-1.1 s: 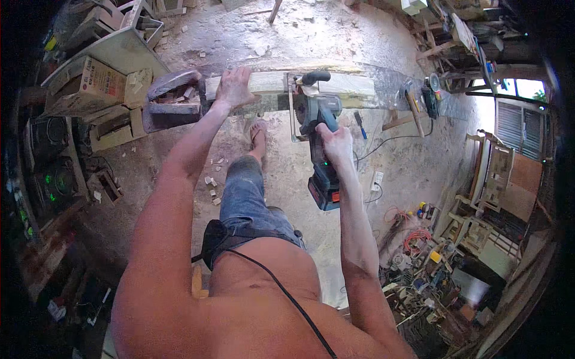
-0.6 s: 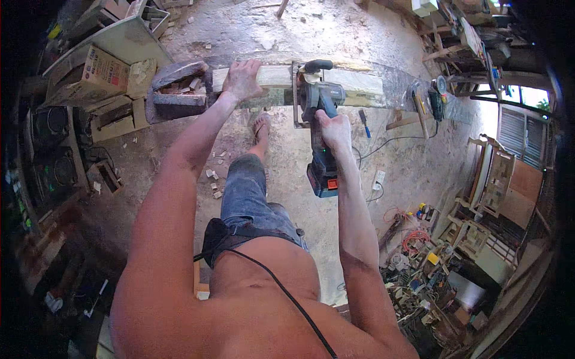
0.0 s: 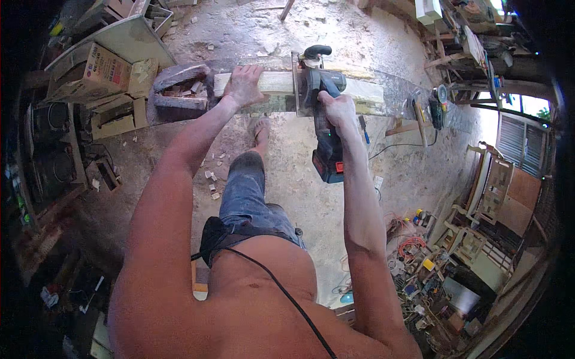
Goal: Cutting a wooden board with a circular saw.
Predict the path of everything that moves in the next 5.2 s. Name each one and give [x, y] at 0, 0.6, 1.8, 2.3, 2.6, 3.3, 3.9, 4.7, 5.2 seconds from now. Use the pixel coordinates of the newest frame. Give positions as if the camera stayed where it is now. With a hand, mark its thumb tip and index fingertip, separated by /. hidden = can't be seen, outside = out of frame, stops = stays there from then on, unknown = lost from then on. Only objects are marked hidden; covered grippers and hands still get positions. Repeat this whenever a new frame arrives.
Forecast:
cordless circular saw: [323, 103] [357, 120] [309, 130] [312, 113] [313, 100] [308, 133] [300, 120] [333, 84] [323, 172]
long pale wooden board: [289, 83] [300, 73] [295, 83] [282, 84] [280, 84] [282, 83] [287, 85] [292, 70] [302, 75]
left hand: [267, 94]/[261, 70] [266, 86]/[260, 65] [262, 97]/[257, 69] [258, 93]/[257, 72] [258, 94]/[257, 72] [245, 92]/[245, 71] [248, 95]/[246, 74] [239, 87]/[244, 69] [247, 87]/[256, 72]
right hand: [320, 94]/[328, 110] [366, 119]/[363, 130] [308, 127]/[312, 141] [311, 109]/[318, 126] [312, 93]/[320, 109] [311, 129]/[315, 146] [296, 118]/[302, 134] [340, 90]/[336, 106] [324, 174]/[322, 182]

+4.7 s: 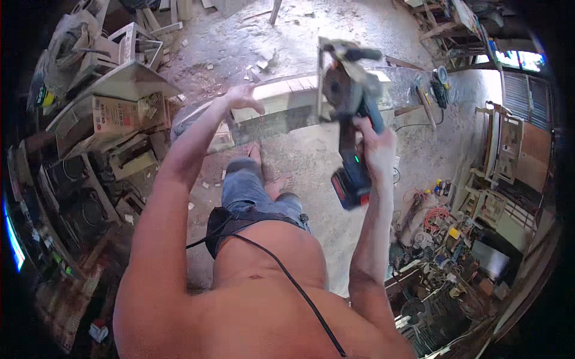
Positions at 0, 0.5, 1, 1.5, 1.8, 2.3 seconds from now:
cordless circular saw: [350, 112] [349, 182] [318, 152] [314, 145] [314, 136] [318, 104]
long pale wooden board: [305, 87] [316, 91] [323, 103] [322, 103] [323, 102] [310, 108]
left hand: [261, 112]/[259, 91] [269, 112]/[272, 93] [270, 117]/[263, 96] [274, 121]/[263, 102] stops
right hand: [358, 119]/[355, 131] [351, 183]/[349, 190] [316, 151]/[321, 159] [313, 146]/[317, 156] [312, 136]/[318, 148] [318, 100]/[326, 114]

